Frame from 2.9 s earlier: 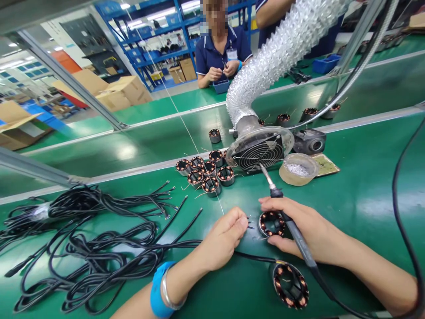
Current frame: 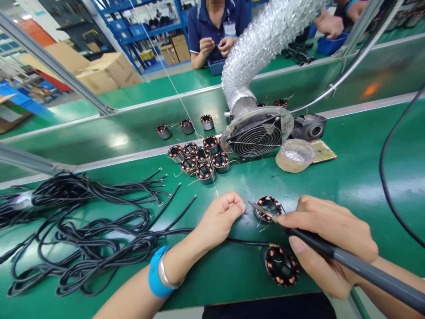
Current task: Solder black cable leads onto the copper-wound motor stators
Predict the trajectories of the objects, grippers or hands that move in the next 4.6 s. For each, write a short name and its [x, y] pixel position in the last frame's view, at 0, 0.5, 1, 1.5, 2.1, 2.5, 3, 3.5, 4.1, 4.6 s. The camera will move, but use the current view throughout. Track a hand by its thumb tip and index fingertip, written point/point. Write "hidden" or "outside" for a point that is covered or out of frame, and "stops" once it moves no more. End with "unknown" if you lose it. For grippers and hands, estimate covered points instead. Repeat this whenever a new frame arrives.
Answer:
soldering iron: [332, 253] [329, 246] [278, 223] [280, 225] [284, 222] [286, 216] [296, 218] [337, 216] [339, 250] [344, 252]
thin solder wire: [194, 128] [194, 128] [195, 126] [195, 129] [185, 127] [189, 126] [186, 127] [189, 131] stops
left hand: [244, 206]/[240, 213] [244, 206]/[241, 213] [253, 210]/[244, 219] [249, 212]/[243, 224] [254, 211]/[243, 221] [251, 211]/[242, 217] [247, 211]/[238, 217] [248, 214]/[239, 220] stops
right hand: [296, 234]/[278, 227] [295, 227]/[279, 214] [255, 208]/[244, 208] [256, 213]/[243, 209] [260, 213]/[248, 209] [264, 218]/[254, 202] [273, 207]/[261, 197] [302, 215]/[290, 212] [304, 242]/[284, 236] [311, 243]/[292, 237]

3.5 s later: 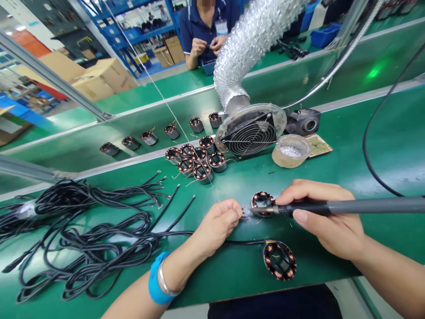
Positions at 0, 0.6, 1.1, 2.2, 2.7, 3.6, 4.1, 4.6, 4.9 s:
soldering iron: [329, 208] [329, 242] [334, 243] [282, 220] [282, 223] [280, 217] [278, 210] [329, 226] [328, 233]
coiled black cable: [105, 234] [106, 232] [107, 232] [101, 235] [100, 237] [97, 238] [101, 237] stops
thin solder wire: [183, 133] [184, 133] [185, 133] [186, 134] [196, 131] [178, 118] [179, 120] [181, 127] [184, 129]
left hand: [245, 211]/[237, 217] [245, 214]/[237, 221] [246, 214]/[237, 220] [245, 219]/[239, 224] [245, 216]/[243, 226] [249, 208]/[238, 218] [244, 204]/[237, 213] stops
right hand: [295, 209]/[283, 208] [297, 235]/[277, 231] [303, 236]/[285, 232] [257, 211]/[249, 211] [261, 214]/[251, 214] [260, 219]/[254, 213] [259, 205]/[252, 197] [294, 217]/[274, 202] [296, 226]/[276, 218]

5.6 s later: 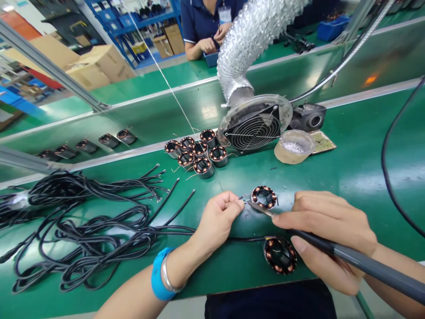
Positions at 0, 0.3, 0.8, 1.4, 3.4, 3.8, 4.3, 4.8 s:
soldering iron: [332, 249] [340, 243] [328, 184] [276, 208] hidden hidden hidden hidden
coiled black cable: [101, 229] [101, 227] [97, 229] [100, 229] [117, 234] [90, 262] [116, 266] hidden
coiled black cable: [90, 263] [90, 263] [90, 263] [90, 263] [90, 263] [90, 263] [110, 285] hidden
thin solder wire: [187, 122] [188, 121] [186, 118] [182, 107] [118, 128] [118, 128] [118, 128] hidden
left hand: [246, 200]/[236, 211] [246, 201]/[236, 211] [246, 201]/[237, 212] [254, 203]/[243, 207] [110, 235]/[127, 217] [60, 232]/[71, 215] [83, 290]/[100, 270] unknown
right hand: [299, 234]/[276, 228] [309, 230]/[288, 221] [310, 174]/[303, 162] [259, 201]/[249, 199] unknown

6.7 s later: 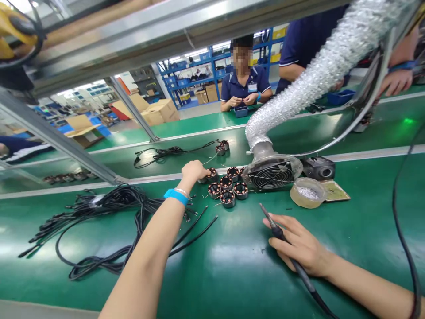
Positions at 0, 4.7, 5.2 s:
coiled black cable: [123, 253] [140, 264] [149, 264]
coiled black cable: [100, 264] [94, 307] [124, 285]
left hand: [208, 170]/[203, 168] [209, 272]/[208, 265] [146, 203]/[142, 197]

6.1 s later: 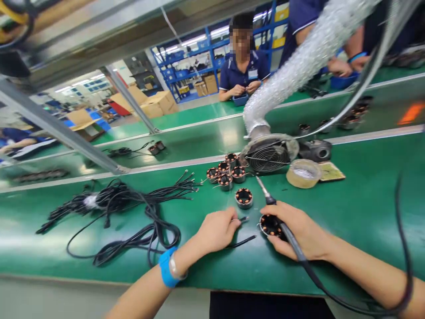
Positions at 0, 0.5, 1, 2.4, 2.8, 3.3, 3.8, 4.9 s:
soldering iron: [280, 222] [280, 221] [276, 217] [271, 222] [280, 219] hidden hidden [314, 215]
copper-wound motor stator: [272, 225] [266, 222] [260, 219] hidden [263, 222] hidden hidden [267, 220]
coiled black cable: [156, 230] [155, 229] [163, 217] [163, 217] [167, 213] [139, 231] [143, 229] [174, 209]
thin solder wire: [193, 151] [229, 153] [211, 148] [216, 139] [208, 148] [218, 146] [223, 149] [215, 148]
left hand: [241, 223]/[237, 226] [254, 210]/[254, 224] [250, 214]/[250, 223] [253, 226]/[254, 230] [254, 222]/[250, 229] [260, 229]/[258, 230] [254, 219]/[250, 221] [250, 211]/[249, 216]
right hand: [273, 232]/[263, 213] [262, 216]/[257, 211] [257, 216]/[255, 207] [255, 217]/[249, 210] [263, 214]/[257, 209] unknown

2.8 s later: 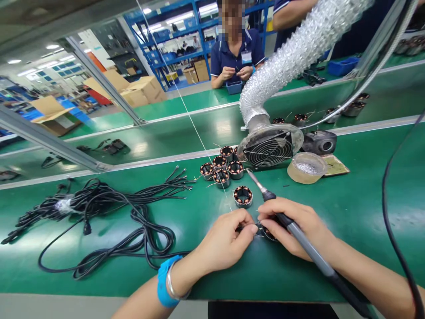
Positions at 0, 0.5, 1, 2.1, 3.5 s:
soldering iron: [290, 225] hidden hidden [331, 222] [324, 249]
coiled black cable: [147, 235] [115, 252] [117, 254] [158, 228] [164, 226]
thin solder wire: [201, 142] [214, 139] [219, 143] [210, 141] [211, 142]
left hand: [256, 226]/[252, 234] [263, 233]/[260, 233] [256, 222]/[252, 225] [252, 213]/[250, 218] [254, 211]/[252, 219]

